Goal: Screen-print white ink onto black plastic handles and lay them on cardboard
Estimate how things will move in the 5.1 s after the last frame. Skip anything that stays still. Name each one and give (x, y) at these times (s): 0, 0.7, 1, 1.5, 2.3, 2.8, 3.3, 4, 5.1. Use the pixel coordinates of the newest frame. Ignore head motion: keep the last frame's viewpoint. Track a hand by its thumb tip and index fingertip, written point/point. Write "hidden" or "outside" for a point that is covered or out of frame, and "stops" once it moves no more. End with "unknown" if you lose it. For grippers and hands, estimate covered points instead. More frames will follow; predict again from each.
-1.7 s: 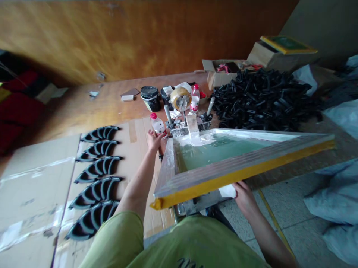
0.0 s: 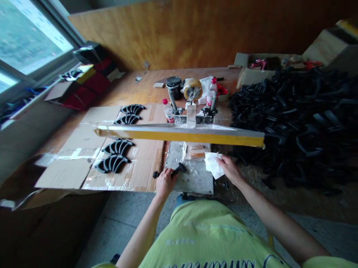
aluminium screen-printing frame with green mesh: (187, 132) (187, 132) (187, 132) (187, 132) (187, 132) (183, 130) (181, 165) (187, 164) (187, 126)
small wooden squeegee: (191, 114) (191, 114) (191, 114) (191, 114) (191, 114) (191, 114) (191, 114) (185, 151) (182, 118)
black plastic handle: hidden hidden hidden (263, 136) (197, 149) (189, 150) hidden hidden (194, 150)
right hand: (216, 160)/(213, 160) (230, 132)/(230, 128) (236, 141)/(232, 137) (272, 139)/(263, 135) (200, 146)/(203, 151) (188, 158)/(186, 148) unknown

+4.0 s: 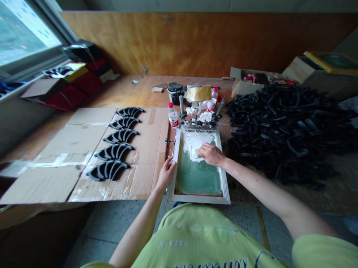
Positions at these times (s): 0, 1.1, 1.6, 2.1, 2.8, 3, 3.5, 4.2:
aluminium screen-printing frame with green mesh: (199, 167) (208, 128) (203, 131) (203, 131) (202, 161) (199, 166) (199, 165) (203, 159)
small wooden squeegee: (198, 153) (206, 119) (206, 119) (206, 119) (206, 119) (206, 119) (200, 157) (205, 119)
black plastic handle: hidden (202, 153) (183, 160) (158, 169) stops
left hand: (176, 162)/(174, 157) (164, 128)/(172, 130) unknown
right hand: (204, 153)/(201, 154) (214, 146)/(213, 142) (222, 159)/(218, 159) (219, 152)/(217, 148) (223, 143)/(219, 144) (213, 132)/(213, 122) (203, 157)/(201, 159) (216, 122)/(215, 115)

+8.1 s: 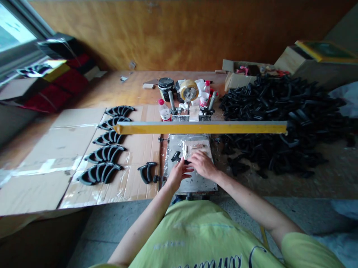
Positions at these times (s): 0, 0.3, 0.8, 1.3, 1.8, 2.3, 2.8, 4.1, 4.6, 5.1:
aluminium screen-printing frame with green mesh: (198, 127) (198, 127) (198, 127) (196, 157) (194, 163) (194, 162) (194, 164) (196, 123) (196, 123) (195, 160)
small wooden squeegee: (194, 112) (194, 112) (194, 112) (194, 112) (190, 136) (187, 149) (191, 125) (193, 117) stops
black plastic handle: (180, 159) (134, 171) (137, 175) stops
black plastic handle: hidden hidden (197, 149) hidden hidden hidden hidden (131, 180) stops
black plastic handle: hidden hidden hidden hidden hidden hidden hidden (226, 138) (197, 148) hidden
left hand: (183, 156)/(188, 161) (142, 169)/(145, 178) (145, 142)/(148, 147) (156, 142)/(166, 143) (169, 158)/(168, 152) (170, 158)/(168, 153) (162, 151)/(166, 148) (137, 180)/(134, 191) (146, 133)/(153, 135) (158, 142)/(167, 143)
right hand: (191, 161)/(189, 159) (220, 149)/(218, 149) (205, 150)/(201, 147) (216, 134)/(213, 134) (195, 138)/(195, 138) (195, 149)/(193, 150) (198, 125)/(195, 112) (224, 141)/(225, 144) (205, 150)/(200, 147) unknown

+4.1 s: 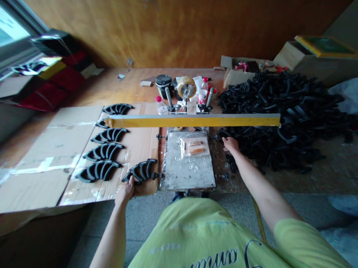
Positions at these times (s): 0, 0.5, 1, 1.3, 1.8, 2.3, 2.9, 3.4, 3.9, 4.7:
aluminium screen-printing frame with green mesh: (190, 120) (190, 120) (191, 157) (191, 159) (191, 160) (190, 162) (194, 124) (194, 124) (194, 124) (191, 160)
small wooden squeegee: (191, 108) (191, 108) (191, 108) (185, 123) (186, 145) (188, 121) (190, 111) stops
black plastic handle: (223, 136) (194, 145) hidden hidden hidden hidden (189, 146) (119, 188) stops
black plastic handle: hidden hidden hidden hidden hidden hidden hidden (232, 160) (194, 147) hidden
left hand: (135, 178)/(133, 188) (142, 130)/(150, 132) (154, 139)/(164, 140) (167, 155)/(165, 148) (167, 155)/(166, 149) (160, 149)/(164, 145) (170, 143)/(177, 145) (126, 184)/(131, 187) (133, 164)/(134, 172) (163, 157)/(163, 151)
right hand: (222, 139)/(223, 142) (203, 147)/(197, 144) unknown

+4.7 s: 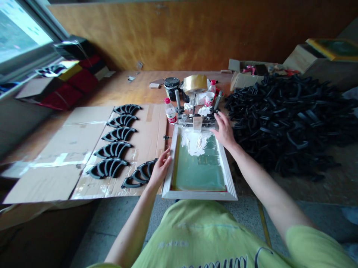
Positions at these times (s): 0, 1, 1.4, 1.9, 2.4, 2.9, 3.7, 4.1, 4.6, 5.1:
aluminium screen-printing frame with green mesh: (198, 162) (198, 162) (204, 137) (205, 121) stops
small wooden squeegee: (197, 123) (197, 135) (197, 110) stops
black plastic handle: hidden hidden (198, 151) (194, 146) (190, 157) (190, 158) (185, 156) (178, 157) (160, 163) (152, 162)
left hand: (172, 157)/(170, 151) (173, 159)/(172, 153) (158, 127)/(167, 128) (189, 155)/(190, 157) (190, 159)/(189, 160) (190, 161)/(189, 160) (185, 160)/(184, 160) (179, 160)/(179, 161) (163, 165)/(165, 167) (154, 165)/(158, 162)
right hand: (214, 128)/(214, 116) (194, 142)/(191, 136) (228, 118)/(227, 117) (200, 155)/(200, 152) (188, 173)/(190, 169) (187, 175)/(190, 170) (183, 174)/(186, 168) (180, 175)/(181, 168) (167, 179)/(167, 172) (159, 176)/(159, 172)

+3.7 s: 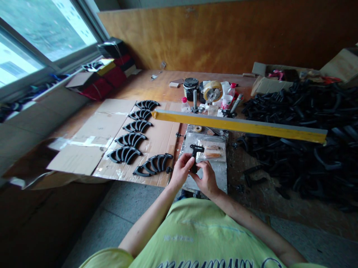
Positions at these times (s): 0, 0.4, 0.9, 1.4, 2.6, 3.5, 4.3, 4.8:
black plastic handle: (196, 154) (188, 154) (171, 157) (163, 155) (172, 147) (161, 159) (165, 143) (165, 142)
left hand: (195, 158)/(194, 158) (189, 158)/(188, 158) (173, 160)/(175, 162) (165, 158)/(168, 157) (173, 151)/(176, 151) (163, 162)/(164, 162) (143, 173)/(143, 171) (143, 174)/(145, 175)
right hand: (191, 172)/(195, 167) (187, 172)/(190, 166) (175, 174)/(175, 167) (168, 170)/(168, 166) (174, 161)/(175, 158) (165, 170)/(167, 167) (166, 151)/(166, 147) (164, 161)/(163, 160)

